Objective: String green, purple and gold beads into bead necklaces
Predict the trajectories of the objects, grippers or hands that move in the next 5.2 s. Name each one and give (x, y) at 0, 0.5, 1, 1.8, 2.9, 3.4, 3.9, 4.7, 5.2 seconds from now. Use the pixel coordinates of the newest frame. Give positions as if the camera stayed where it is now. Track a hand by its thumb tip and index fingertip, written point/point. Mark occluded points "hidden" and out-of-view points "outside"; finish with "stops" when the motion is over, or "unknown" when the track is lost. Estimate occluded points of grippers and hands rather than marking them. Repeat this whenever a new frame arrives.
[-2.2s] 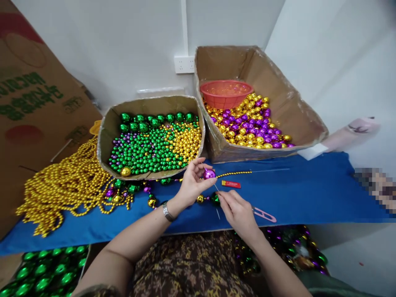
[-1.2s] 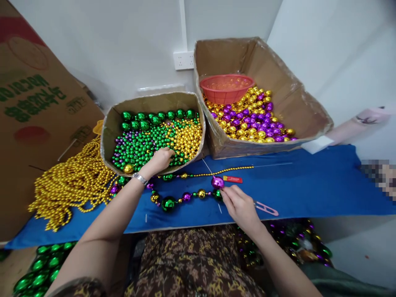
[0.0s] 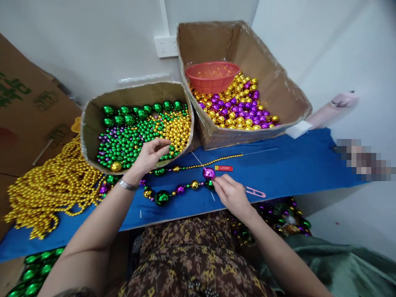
green, purple and gold bead necklace: (163, 196) (162, 197) (165, 197) (190, 187) (195, 182) (192, 183) (195, 178) (182, 189) (179, 192)
large purple bead: (209, 174) (204, 176) (215, 170) (211, 177) (215, 172) (220, 166) (213, 162) (206, 167) (205, 176)
small green bead: (170, 146) (183, 155) (198, 158) hidden (216, 166) hidden hidden hidden hidden
long beading needle: (199, 161) (194, 164) (204, 163) (215, 164) (267, 169) (267, 165) stops
left hand: (170, 147)/(172, 144) (182, 155)/(185, 150) (200, 160)/(198, 155) (215, 163)/(215, 166) (223, 158)/(220, 163) (225, 151)/(223, 155) (221, 142)/(219, 146) (222, 160)/(218, 166) (215, 154)/(211, 162)
right hand: (214, 182)/(210, 181) (211, 183)/(208, 182) (222, 175)/(216, 173) (220, 172)/(218, 166) (287, 149)/(284, 153) (251, 151)/(248, 151) (253, 152)/(251, 155) (229, 138)/(230, 140) (190, 150)/(184, 150)

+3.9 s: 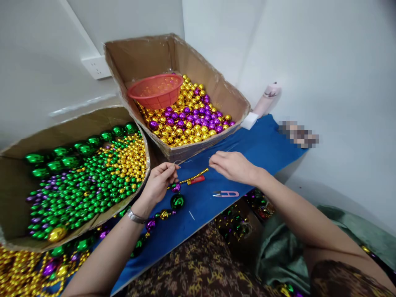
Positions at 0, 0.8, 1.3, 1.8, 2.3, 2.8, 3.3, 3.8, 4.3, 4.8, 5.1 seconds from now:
green, purple and gold bead necklace: (158, 217) (146, 237) (140, 247) (123, 274) (118, 285) (119, 283) (120, 284) (119, 285) (120, 283) (121, 284) (123, 281)
large purple bead: (176, 188) (170, 197) (167, 212) (149, 220) (144, 224) (139, 227) (143, 225) (143, 227) (144, 229) (145, 231) (145, 235)
left hand: (177, 165)/(179, 168) (182, 187)/(181, 191) (173, 183)/(172, 190) (159, 203)/(165, 194) (145, 210)/(162, 198) (149, 204)/(156, 190) (147, 212)/(155, 192) (149, 217)/(159, 199) (145, 216)/(160, 200) (152, 211)/(157, 192) (155, 208)/(158, 196)
right hand: (211, 165)/(212, 166) (185, 158)/(188, 158) (141, 191)/(136, 191) (167, 212)/(170, 213) (159, 200)/(159, 200) (168, 202)/(171, 206) (157, 211)/(157, 206) (160, 211)/(162, 208) (159, 207)/(163, 205) (165, 212)/(168, 209) (172, 207)/(178, 203)

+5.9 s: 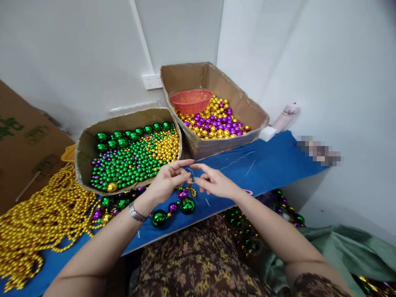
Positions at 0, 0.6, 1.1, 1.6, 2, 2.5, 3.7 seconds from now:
large purple bead: (183, 194) (179, 189) hidden hidden hidden hidden (168, 189)
left hand: (191, 175)/(194, 162) (188, 177)/(190, 159) (192, 190)/(201, 179) (181, 176)/(172, 140) (183, 177)/(173, 141) (182, 181)/(183, 151) (157, 166)/(159, 175)
right hand: (195, 179)/(191, 167) (191, 185)/(188, 178) (174, 156)/(176, 158) (188, 170)/(184, 166) (188, 172)/(183, 176) (185, 176)/(183, 184) (200, 171)/(200, 176)

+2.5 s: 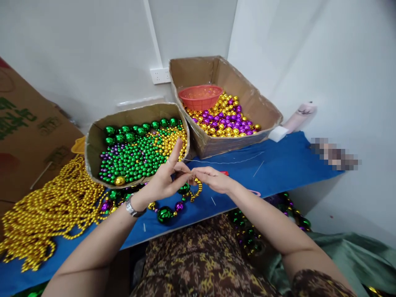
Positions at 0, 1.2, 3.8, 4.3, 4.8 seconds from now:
green, purple and gold bead necklace: (170, 212) (169, 214) hidden (203, 194) (210, 200)
large purple bead: hidden (175, 186) hidden (199, 135) (221, 148)
small green bead: hidden (181, 173) hidden (201, 127) hidden
left hand: (191, 179)/(193, 148) (166, 163)/(167, 171) unknown
right hand: (195, 174)/(191, 182) (209, 170)/(208, 175) unknown

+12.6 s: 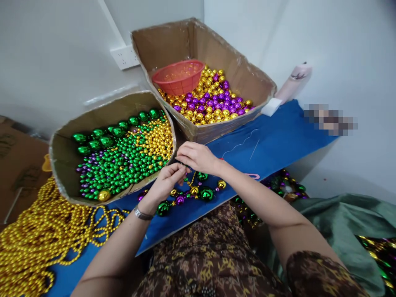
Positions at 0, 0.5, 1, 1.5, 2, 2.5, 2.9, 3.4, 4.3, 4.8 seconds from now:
pink thread snips: (253, 176) (253, 176) (253, 176) (253, 176) (253, 176) (253, 176) (253, 176) (253, 176) (242, 176) (214, 168)
left hand: (187, 169)/(189, 173) (181, 168)/(184, 172) (182, 169)/(184, 173) (180, 169)/(183, 172) (170, 168)/(169, 178) (172, 176)/(169, 184) (171, 174)/(173, 181) (185, 164)/(187, 162) (196, 178)/(199, 168) (198, 180)/(201, 165)
right hand: (178, 158)/(177, 158) (186, 169)/(181, 170) (182, 179)/(180, 178) (189, 172)/(191, 174) (210, 151)/(211, 156) (204, 150)/(210, 156) (196, 157)/(199, 158) (184, 164)/(188, 172) (243, 177)/(240, 173) (218, 172)/(214, 174)

